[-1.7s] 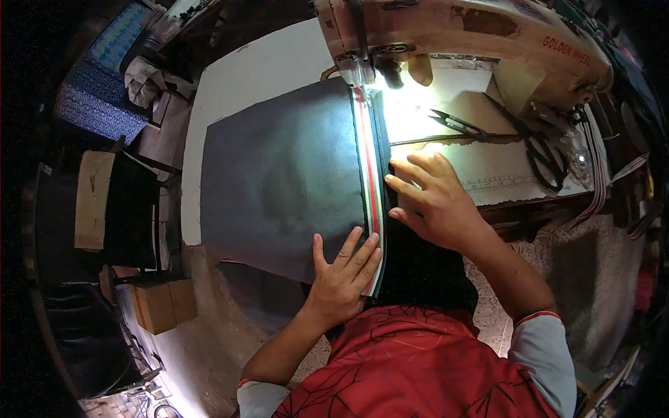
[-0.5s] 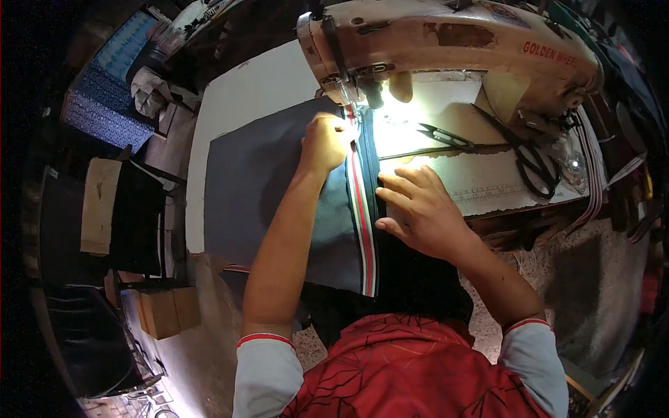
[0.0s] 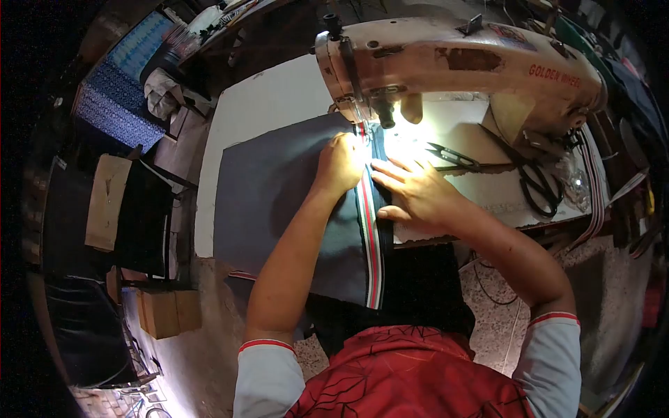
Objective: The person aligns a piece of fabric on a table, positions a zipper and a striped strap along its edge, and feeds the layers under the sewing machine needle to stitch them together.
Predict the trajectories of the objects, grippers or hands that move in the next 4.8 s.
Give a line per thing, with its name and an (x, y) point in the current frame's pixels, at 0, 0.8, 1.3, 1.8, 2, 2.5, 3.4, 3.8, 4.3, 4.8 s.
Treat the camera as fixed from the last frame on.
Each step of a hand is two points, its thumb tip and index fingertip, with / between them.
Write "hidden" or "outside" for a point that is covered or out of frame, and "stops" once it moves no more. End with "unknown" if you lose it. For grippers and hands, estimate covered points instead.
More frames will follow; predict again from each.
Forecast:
loose striped strap: (594, 186) (594, 186) (594, 186) (591, 194) (593, 189) (603, 186) (457, 250) (420, 169) (448, 171) (452, 181)
left hand: (358, 150)/(356, 145) (366, 169)/(362, 158) (390, 272)/(365, 218) (397, 254)/(390, 239) (400, 264)/(392, 248) (452, 298)/(455, 280) (382, 209)/(392, 198) (389, 172)/(365, 143) (359, 151)/(358, 154) (358, 147)/(354, 149)
right hand: (379, 217)/(375, 172) (385, 233)/(378, 185) (433, 215)/(431, 176) (586, 178)/(591, 183) (584, 180)/(591, 185) (607, 165)/(608, 169) (534, 292)/(539, 284) (406, 179)/(391, 160) (406, 139)/(409, 142) (398, 151)/(393, 147)

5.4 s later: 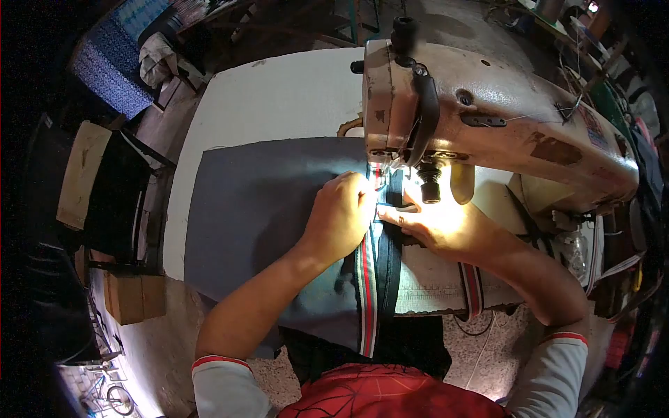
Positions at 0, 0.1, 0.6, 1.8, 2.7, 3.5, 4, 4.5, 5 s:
gray fabric panel with striped trim: (280, 228) (279, 229) (279, 228) (284, 222) (276, 232) (272, 244) stops
loose striped strap: (469, 277) (469, 278) (466, 276) (465, 280) (467, 293) (458, 265) (458, 265) (456, 263) (493, 214)
left hand: (370, 192)/(362, 193) (369, 195)/(365, 193) (373, 197)/(376, 190) (373, 222)/(370, 202) (381, 251)/(380, 222) (376, 254)/(376, 225) (377, 273)/(375, 221) (377, 288)/(373, 222) (374, 287)/(373, 222)
right hand: (403, 224)/(382, 211) (404, 230)/(382, 218) (405, 231)/(386, 212) (403, 231)/(387, 213) (409, 240)/(403, 211) (385, 304)/(386, 275) (388, 306)/(388, 281) (445, 293)/(468, 250) (488, 149)/(488, 136)

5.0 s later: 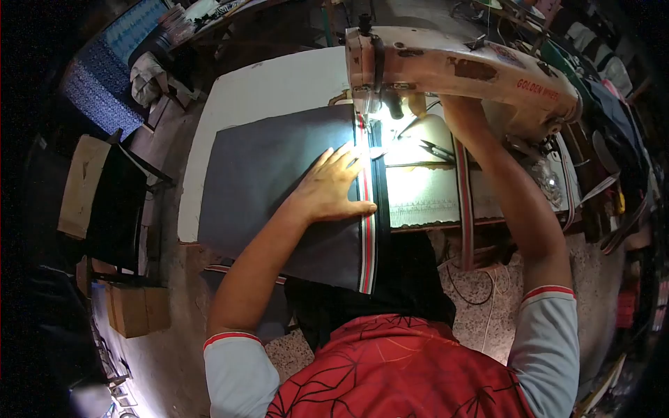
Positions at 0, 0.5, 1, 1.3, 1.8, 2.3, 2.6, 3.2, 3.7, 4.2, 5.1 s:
gray fabric panel with striped trim: (282, 193) (281, 188) (282, 185) (284, 183) (303, 163) (304, 155) (302, 153) (300, 153) (291, 165) (282, 177) (285, 171)
loose striped strap: (460, 152) (458, 110) (461, 119) (462, 120) (471, 123) (474, 128) (474, 127) (471, 128) (467, 123) stops
left hand: (370, 208)/(362, 158) (371, 207)/(362, 160) (370, 207)/(360, 164) (371, 207)/(361, 165) (375, 153)/(364, 149) (363, 149)/(362, 143) (360, 149)/(361, 143) (367, 162)/(368, 147) (366, 171)/(368, 153) (368, 182)/(367, 159) (368, 195)/(364, 161)
right hand: (445, 102)/(443, 92) (418, 135)/(412, 107) (411, 159)/(412, 151) (423, 156)/(414, 150) (400, 172)/(383, 153) (400, 175)/(384, 152) (398, 176)/(384, 154) (400, 176)/(377, 152) (397, 172)/(378, 153) (391, 177)/(382, 149) (385, 181)/(380, 138)

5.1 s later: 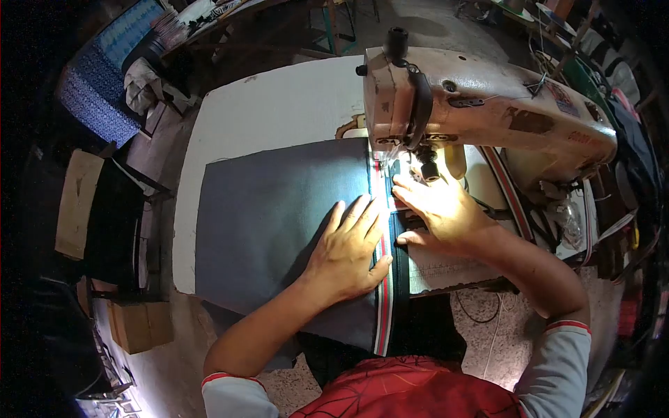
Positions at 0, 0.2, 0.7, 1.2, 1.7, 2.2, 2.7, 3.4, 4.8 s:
gray fabric panel with striped trim: (287, 230) (290, 228) (292, 224) (291, 222) (293, 222) stops
black zipper: (400, 256) (401, 255) (401, 249) (402, 246) (402, 244) (401, 238) (401, 241) (400, 242) (402, 231)
left hand: (386, 259)/(381, 215) (386, 257)/(382, 214) (384, 244)/(380, 201) (384, 239)/(381, 193) (383, 237)/(381, 192) (381, 230)/(380, 183) (386, 245)/(378, 193) (390, 274)/(379, 193) (386, 268)/(380, 222)
right hand: (405, 238)/(400, 187) (405, 236)/(401, 181) (402, 223)/(402, 175) (402, 218)/(401, 175) (406, 228)/(405, 177) (406, 217)/(398, 163) (407, 270)/(396, 231) (411, 303)/(400, 264) (410, 294)/(402, 253)

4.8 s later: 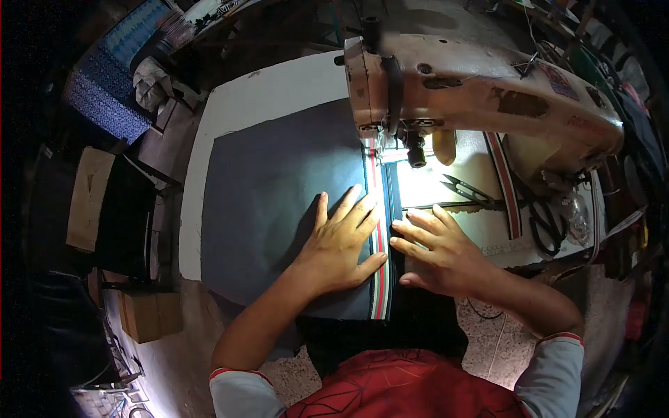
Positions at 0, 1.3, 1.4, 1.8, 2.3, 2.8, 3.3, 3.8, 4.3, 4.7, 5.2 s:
gray fabric panel with striped trim: (291, 206) (292, 190) (292, 191) (292, 201) (289, 205) (297, 210) (297, 209) (298, 208) (296, 208) (300, 210) (294, 208)
black zipper: (395, 219) (394, 212) (394, 212) (395, 218) (394, 221) (396, 230) stops
left hand: (380, 257)/(374, 211) (382, 223)/(376, 177) (383, 225)/(377, 178) (384, 262)/(379, 220) (386, 278)/(380, 229) (382, 293)/(380, 235) (385, 292)/(382, 236) (387, 277)/(379, 241) (382, 224)/(374, 213) (386, 235)/(381, 211) (380, 266)/(379, 228)
right hand: (403, 283)/(396, 241) (402, 272)/(393, 230) (403, 273)/(395, 231) (404, 284)/(395, 239) (406, 290)/(396, 251) (400, 319)/(404, 298) (402, 311)/(406, 313) (400, 317)/(407, 308) (400, 327)/(409, 299) (401, 335)/(410, 305) (413, 310)/(421, 286)

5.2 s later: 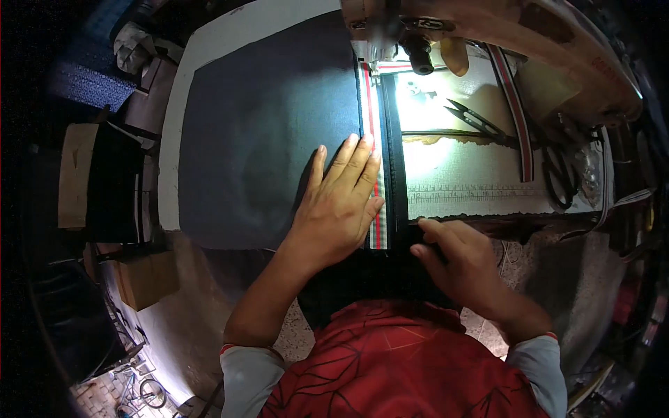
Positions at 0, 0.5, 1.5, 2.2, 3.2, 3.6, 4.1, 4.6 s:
gray fabric panel with striped trim: (274, 132) (275, 132) (274, 120) (276, 110) (279, 100) (276, 95) (279, 92) (277, 84)
black zipper: (394, 157) (391, 157) (391, 135) (389, 121) (392, 110) (391, 108) (392, 106) (392, 101)
left hand: (376, 198)/(374, 153) (376, 202)/(376, 158) (376, 197)/(376, 139) (377, 192)/(377, 136) (378, 167)/(374, 112) (375, 159)/(374, 105) (377, 165)/(374, 115) (376, 149)/(373, 106)
right hand: (414, 252)/(424, 224) (410, 229)/(401, 199) (401, 241)/(397, 199) (398, 236)/(396, 194) (396, 219)/(397, 171) (397, 211)/(395, 163) (398, 209)/(394, 158) (399, 189)/(395, 138)

